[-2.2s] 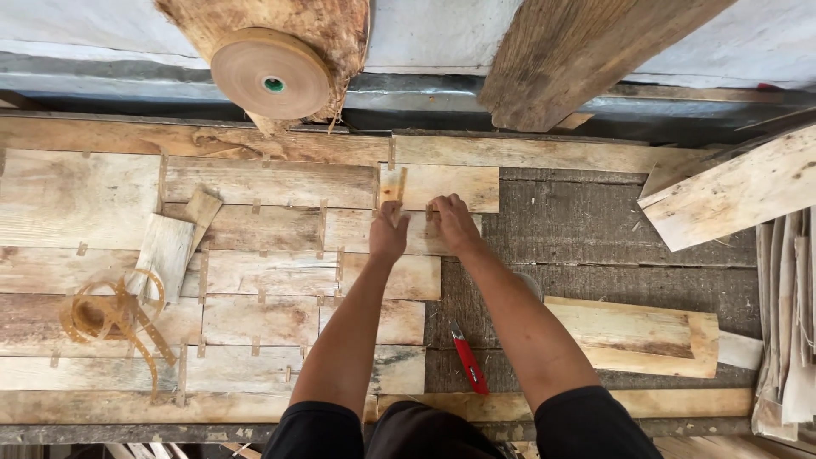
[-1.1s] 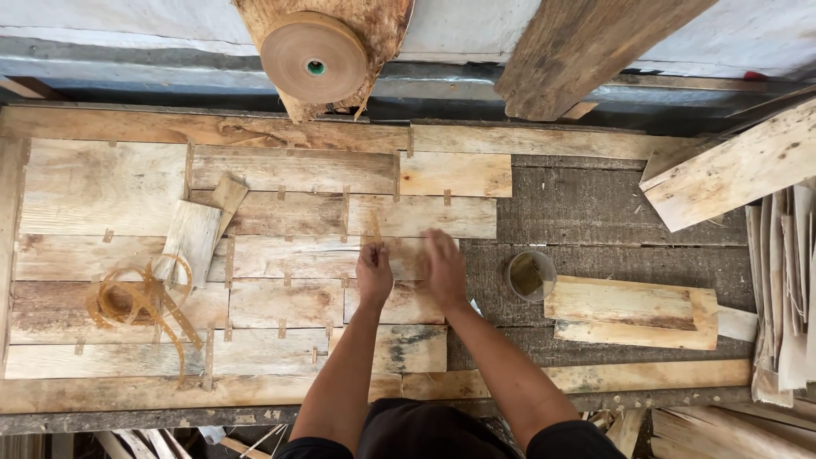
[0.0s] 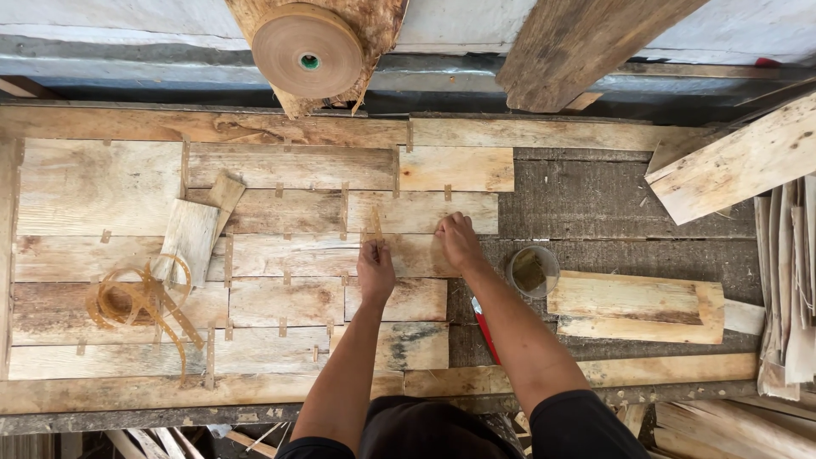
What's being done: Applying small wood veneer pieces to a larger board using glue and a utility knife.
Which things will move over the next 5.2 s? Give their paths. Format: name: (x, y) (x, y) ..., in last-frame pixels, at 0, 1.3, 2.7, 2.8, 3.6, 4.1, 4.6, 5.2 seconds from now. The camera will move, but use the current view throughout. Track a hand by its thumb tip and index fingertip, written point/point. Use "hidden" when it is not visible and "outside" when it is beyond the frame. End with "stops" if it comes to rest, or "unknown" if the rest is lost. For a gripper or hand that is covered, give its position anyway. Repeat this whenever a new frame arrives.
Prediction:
short strip of brown paper tape: (376, 224) (387, 228) (375, 229) (374, 233) (435, 259) (508, 278) (527, 275) (528, 273)
left hand: (385, 246)/(384, 245) (391, 255)/(384, 246) (386, 252)/(383, 249) (386, 255)/(383, 252) (428, 280)/(429, 270) (502, 297)/(500, 297) (519, 293)/(510, 304) (521, 290)/(513, 300)
right hand: (434, 234)/(438, 235) (452, 226)/(449, 229) (441, 255)/(448, 230) (430, 253)/(427, 229) (455, 267)/(454, 267) (511, 282)/(523, 270) (531, 275)/(541, 261) (530, 271)/(563, 243)

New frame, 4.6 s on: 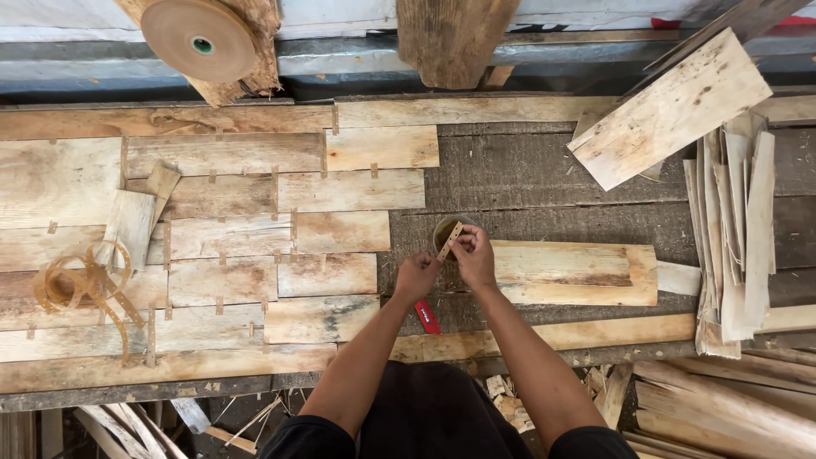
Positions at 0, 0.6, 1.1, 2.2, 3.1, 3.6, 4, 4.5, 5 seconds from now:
short strip of brown paper tape: (449, 241) (451, 240) (450, 240) (380, 251) (347, 250) (347, 242) stops
left hand: (441, 258)/(435, 271) (445, 256)/(440, 267) (448, 255)/(443, 266) (371, 272)/(374, 273) (345, 270)/(348, 273) (344, 260)/(351, 265) (343, 254)/(347, 261) stops
right hand: (451, 240)/(462, 227) (452, 237)/(484, 209) (446, 248)/(484, 207) (421, 223)/(426, 219) (351, 235)/(356, 233) (349, 221)/(357, 221) (345, 216)/(351, 214) stops

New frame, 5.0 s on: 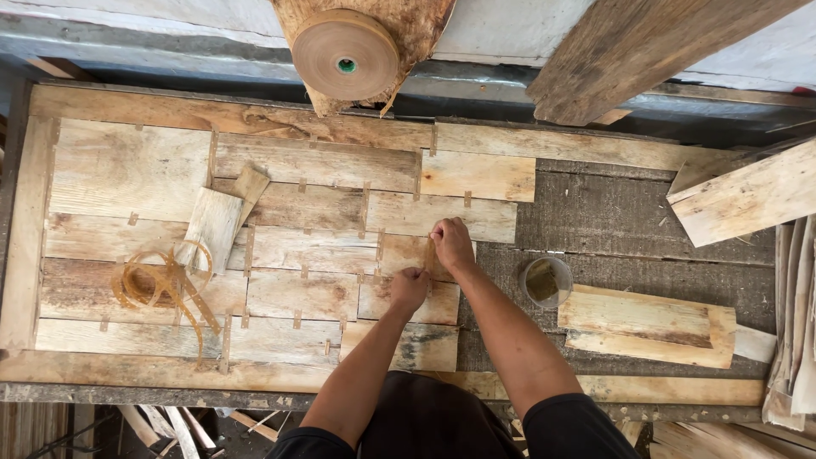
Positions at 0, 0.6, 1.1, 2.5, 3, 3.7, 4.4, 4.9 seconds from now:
left hand: (427, 271)/(427, 280) (427, 271)/(426, 277) (426, 271)/(426, 278) (457, 281)/(450, 283) (424, 274)/(422, 274) (417, 273)/(416, 274) stops
right hand: (431, 233)/(436, 234) (444, 226)/(446, 226) (427, 232)/(445, 234) (423, 245)/(447, 224) (427, 246)/(447, 227) (434, 226)/(446, 228) (427, 239)/(449, 233) (434, 255)/(445, 239)

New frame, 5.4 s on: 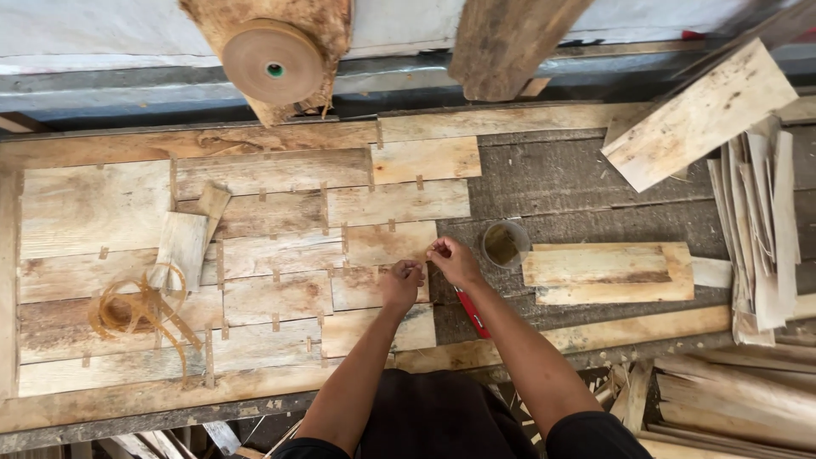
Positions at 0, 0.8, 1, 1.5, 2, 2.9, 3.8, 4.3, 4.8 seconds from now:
short strip of brown paper tape: (422, 258) (494, 246) (498, 248) (498, 246) (496, 259) (382, 280) stops
left hand: (419, 265)/(419, 266) (490, 258)/(485, 271) (494, 258)/(488, 272) (498, 255)/(492, 272) (494, 266)/(490, 277) (385, 292)/(386, 298) stops
right hand: (427, 252)/(431, 249) (522, 238)/(530, 228) (502, 243)/(530, 218) (494, 252)/(527, 220) (498, 245)/(529, 222) (396, 266)/(397, 263) (378, 262)/(390, 264) stops

